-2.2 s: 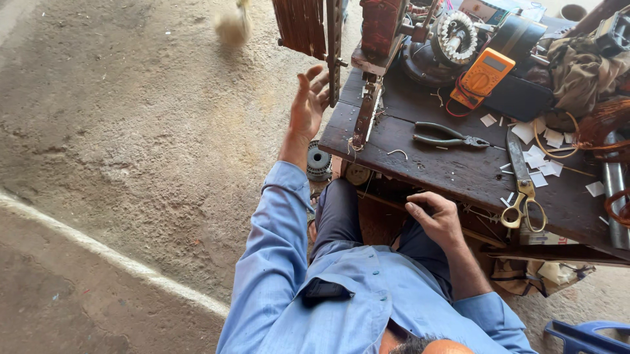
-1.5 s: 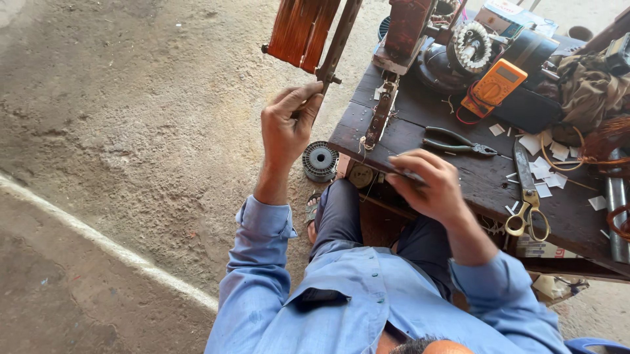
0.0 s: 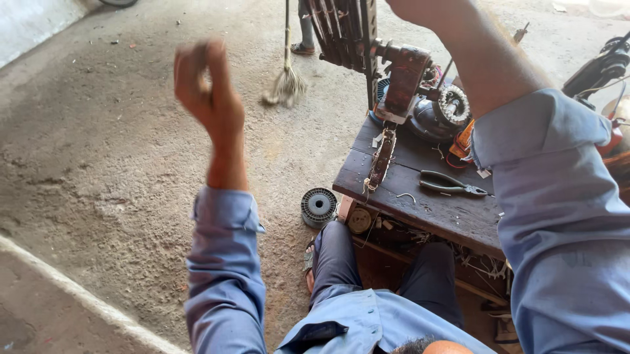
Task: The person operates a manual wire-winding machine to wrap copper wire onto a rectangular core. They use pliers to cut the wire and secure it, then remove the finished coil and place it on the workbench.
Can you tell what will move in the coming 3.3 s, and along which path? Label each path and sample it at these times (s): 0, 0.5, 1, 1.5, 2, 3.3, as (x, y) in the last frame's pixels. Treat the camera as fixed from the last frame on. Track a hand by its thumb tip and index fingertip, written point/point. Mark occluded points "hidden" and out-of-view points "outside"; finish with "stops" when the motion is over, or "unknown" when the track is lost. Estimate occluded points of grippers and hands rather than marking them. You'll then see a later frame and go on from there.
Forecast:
dark-handled pliers: (454, 185) (454, 185) (452, 183) (458, 192) (447, 173) (338, 150)
copper wire coil: hidden hidden hidden (332, 57) (319, 86) (318, 86)
perforated metal winding arm: hidden (338, 48) (329, 29) (333, 96) (338, 114) (339, 116)
left hand: (214, 46)/(221, 51) (274, 15)/(279, 11) (297, 25)/(299, 18) (311, 147)/(297, 125) (320, 170)/(316, 149) (307, 162)/(310, 149)

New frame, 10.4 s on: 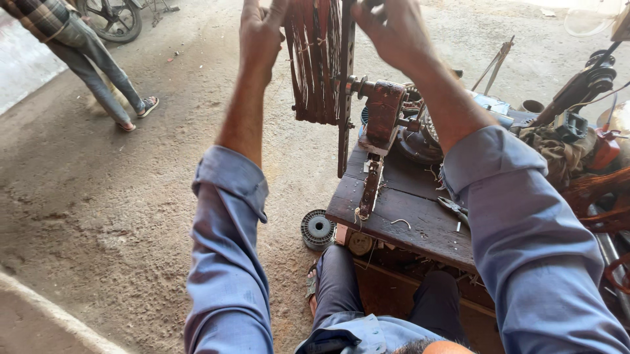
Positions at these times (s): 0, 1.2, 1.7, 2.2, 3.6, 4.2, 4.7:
copper wire coil: (315, 59) (307, 65) (308, 76) (305, 75) (308, 49) (305, 50) (293, 55)
left hand: outside (314, 60)/(311, 51) (316, 80)/(317, 90) (310, 93)/(313, 97) (303, 14)/(313, 26) outside/(301, 1) outside/(281, 20)

